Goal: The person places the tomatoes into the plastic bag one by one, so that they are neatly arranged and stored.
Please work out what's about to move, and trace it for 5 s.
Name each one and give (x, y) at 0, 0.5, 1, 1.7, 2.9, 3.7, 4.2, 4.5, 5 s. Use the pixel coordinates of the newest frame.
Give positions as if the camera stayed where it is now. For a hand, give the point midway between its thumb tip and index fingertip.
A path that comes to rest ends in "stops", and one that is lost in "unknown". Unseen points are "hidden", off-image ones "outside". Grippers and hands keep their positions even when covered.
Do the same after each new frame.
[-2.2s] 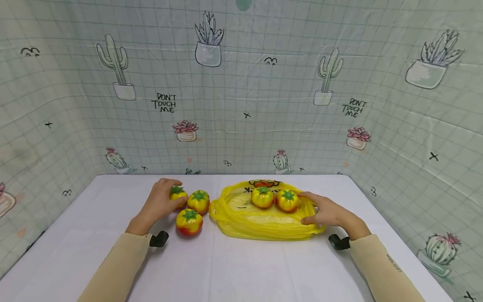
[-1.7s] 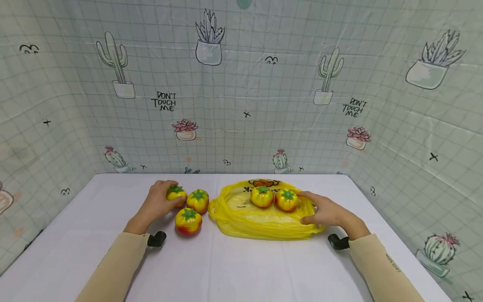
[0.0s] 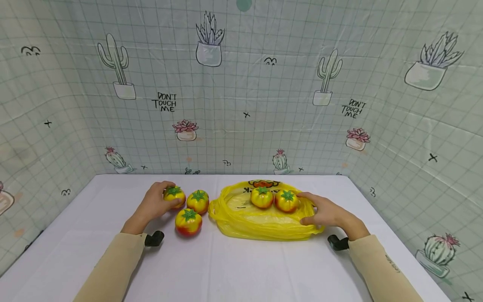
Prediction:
yellow-red toy tomato: (174, 197) (177, 191) (182, 188) (198, 190) (217, 198) (238, 198) (242, 198) stops
left hand: (181, 192) (183, 186) (190, 184) (205, 188) (225, 196) (244, 194) (247, 193) stops

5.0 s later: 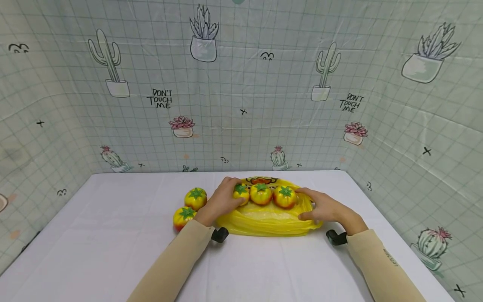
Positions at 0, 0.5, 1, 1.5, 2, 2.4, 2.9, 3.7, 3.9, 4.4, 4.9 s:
left hand: (246, 190) (247, 191) (244, 190) (244, 190) (238, 193) (232, 197) (222, 205) (205, 211) (203, 212) (198, 214) (194, 214)

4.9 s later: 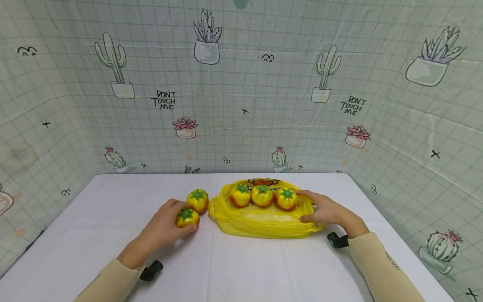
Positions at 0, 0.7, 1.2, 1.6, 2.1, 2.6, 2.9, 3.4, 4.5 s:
yellow-red toy tomato: (187, 220) (185, 220) (188, 221) (195, 220) (205, 215) (218, 209) (225, 208) (240, 206) (262, 206)
left hand: (196, 216) (194, 216) (197, 217) (204, 216) (213, 211) (225, 207) (233, 205) (247, 203) (268, 202)

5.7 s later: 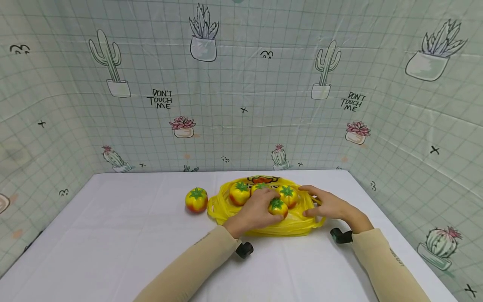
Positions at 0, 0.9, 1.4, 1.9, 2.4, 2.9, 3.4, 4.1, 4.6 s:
left hand: (282, 205) (283, 206) (281, 205) (274, 210) (254, 202) (230, 194) (214, 186) (207, 190) (206, 193)

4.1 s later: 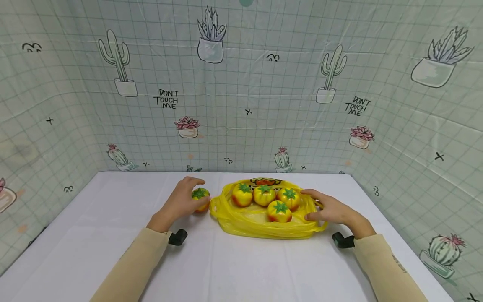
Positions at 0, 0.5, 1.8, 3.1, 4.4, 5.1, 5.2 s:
yellow-red toy tomato: (200, 200) (200, 200) (200, 199) (203, 195) (220, 196) (235, 198) (238, 199)
left hand: (210, 191) (209, 194) (209, 195) (213, 190) (230, 193) (244, 195) (247, 195)

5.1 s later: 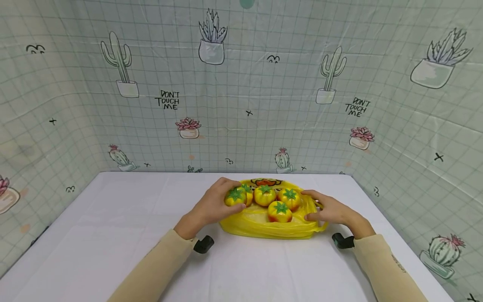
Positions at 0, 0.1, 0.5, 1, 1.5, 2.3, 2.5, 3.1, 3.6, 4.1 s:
yellow-red toy tomato: (235, 198) (239, 199) (248, 202) (254, 206) (255, 208) stops
left hand: (245, 195) (247, 195) (258, 199) (262, 202) (263, 204) (264, 205) (264, 206) (263, 206) (262, 204) (256, 202)

